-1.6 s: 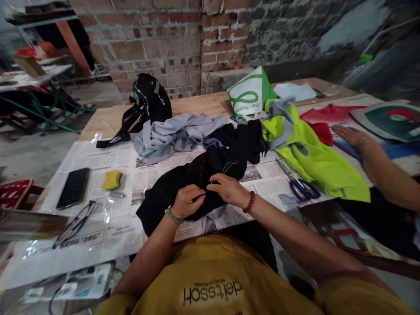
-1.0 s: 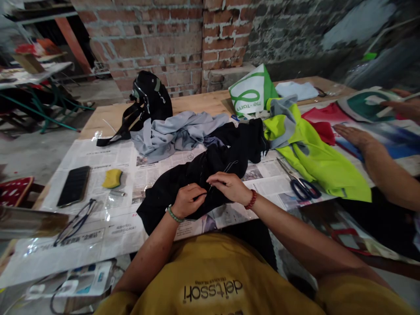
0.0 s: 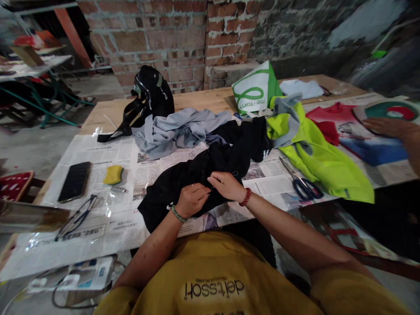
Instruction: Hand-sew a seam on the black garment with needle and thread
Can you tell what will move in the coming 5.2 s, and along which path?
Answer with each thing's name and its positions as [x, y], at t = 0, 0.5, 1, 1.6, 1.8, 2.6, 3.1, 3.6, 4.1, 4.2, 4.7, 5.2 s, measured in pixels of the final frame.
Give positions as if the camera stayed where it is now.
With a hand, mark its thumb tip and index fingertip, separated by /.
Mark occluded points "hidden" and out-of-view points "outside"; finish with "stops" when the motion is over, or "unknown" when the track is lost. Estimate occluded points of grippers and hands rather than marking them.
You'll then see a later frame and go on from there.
sewing needle with thread: [209, 181] [208, 185] [221, 180] [212, 191] [212, 191] [213, 194] [215, 194] [214, 190] [208, 187] stops
left hand: [207, 193]/[212, 192] [205, 190]/[210, 189] [203, 187]/[206, 187] [207, 191]/[212, 192] [207, 192]/[212, 191] [208, 192]/[213, 193] [208, 191]/[210, 192] [208, 190]/[209, 191] [208, 189]/[209, 193] [207, 189]/[208, 193] [206, 188]/[206, 193] [204, 187]/[203, 195]
right hand: [208, 178]/[215, 186] [207, 181]/[216, 190] [224, 179]/[223, 185] [213, 195]/[212, 198] [213, 196]/[213, 198] [214, 198]/[218, 206] [219, 197]/[218, 203] [218, 191]/[216, 196] [212, 190]/[207, 190] stops

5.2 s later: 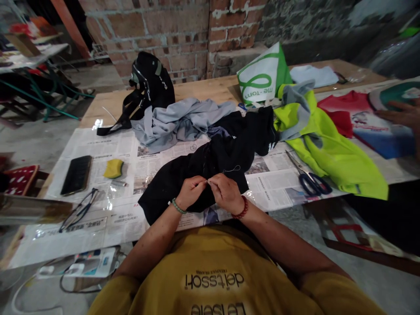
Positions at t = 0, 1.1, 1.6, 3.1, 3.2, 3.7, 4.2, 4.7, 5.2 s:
sewing needle with thread: [207, 181] [211, 164] [229, 134] [281, 58] [278, 66] [213, 185] [221, 178] [209, 191] [209, 190]
right hand: [211, 183]/[208, 185] [213, 162]/[213, 162] [243, 117]/[243, 118] [314, 10]/[324, 6] [308, 23]/[320, 18] [216, 187]/[213, 190] [222, 177]/[221, 179] [213, 196]/[207, 197] [213, 195]/[209, 197]

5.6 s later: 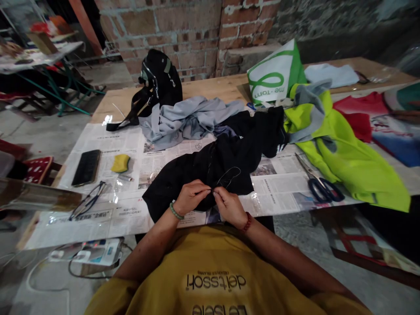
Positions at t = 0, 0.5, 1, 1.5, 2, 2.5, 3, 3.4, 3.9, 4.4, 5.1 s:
sewing needle with thread: [213, 190] [213, 189] [212, 186] [227, 169] [210, 183] [212, 185] [210, 185] [213, 181] [210, 187] [211, 186] [210, 180]
right hand: [215, 193]/[212, 197] [215, 193]/[210, 192] [215, 188]/[212, 186] [231, 172]/[226, 168] [212, 184]/[210, 185] [214, 187]/[212, 184] [213, 183]/[211, 184] [214, 176]/[216, 176] [211, 189]/[209, 187] [211, 185]/[213, 187] [211, 176]/[212, 180]

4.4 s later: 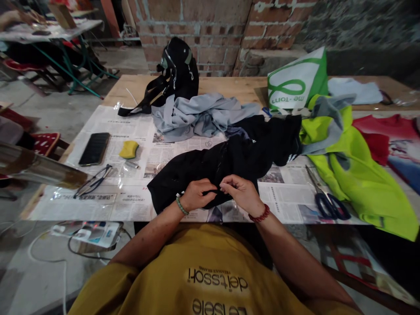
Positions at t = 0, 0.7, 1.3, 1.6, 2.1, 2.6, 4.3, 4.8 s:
sewing needle with thread: [220, 186] [219, 178] [218, 175] [219, 172] [223, 160] [246, 137] hidden [235, 172]
right hand: [220, 184]/[221, 186] [221, 175]/[221, 179] [218, 173]/[220, 178] [219, 169]/[221, 172] [228, 158]/[225, 157] [250, 139]/[241, 132] unknown

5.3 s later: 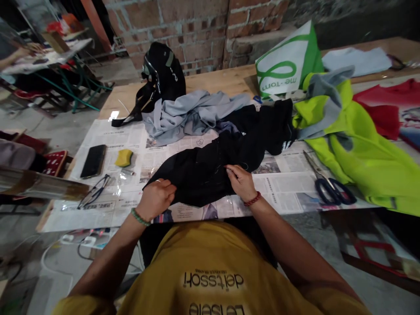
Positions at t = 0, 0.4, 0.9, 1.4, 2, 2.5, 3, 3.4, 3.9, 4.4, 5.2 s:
sewing needle with thread: [226, 167] [226, 167] [231, 168] [230, 176] [226, 193] [218, 190] [214, 193] [211, 195] [208, 188] [205, 183] [221, 183]
left hand: [173, 191]/[176, 191] [150, 188]/[156, 188] [208, 189]/[209, 187] [205, 203]/[211, 204] [207, 204]/[210, 202] [207, 202]/[211, 201] [207, 202]/[210, 201] [207, 201]/[210, 200] [204, 198]/[207, 197] [203, 197]/[206, 195] [201, 192]/[202, 194]
right hand: [228, 170]/[222, 168] [228, 170]/[222, 168] [236, 170]/[230, 166] [236, 178]/[233, 172] [231, 192]/[227, 188] [225, 193]/[216, 190] [224, 193]/[214, 192] [223, 195]/[212, 197] [208, 186]/[210, 188] [204, 180]/[210, 189] [223, 184]/[221, 183]

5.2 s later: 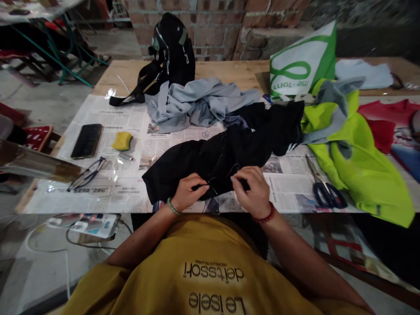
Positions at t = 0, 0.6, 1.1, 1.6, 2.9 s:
sewing needle with thread: [232, 178] [211, 187] stops
right hand: [234, 178]/[232, 178] [215, 191]/[212, 189] [212, 188]/[210, 187] stops

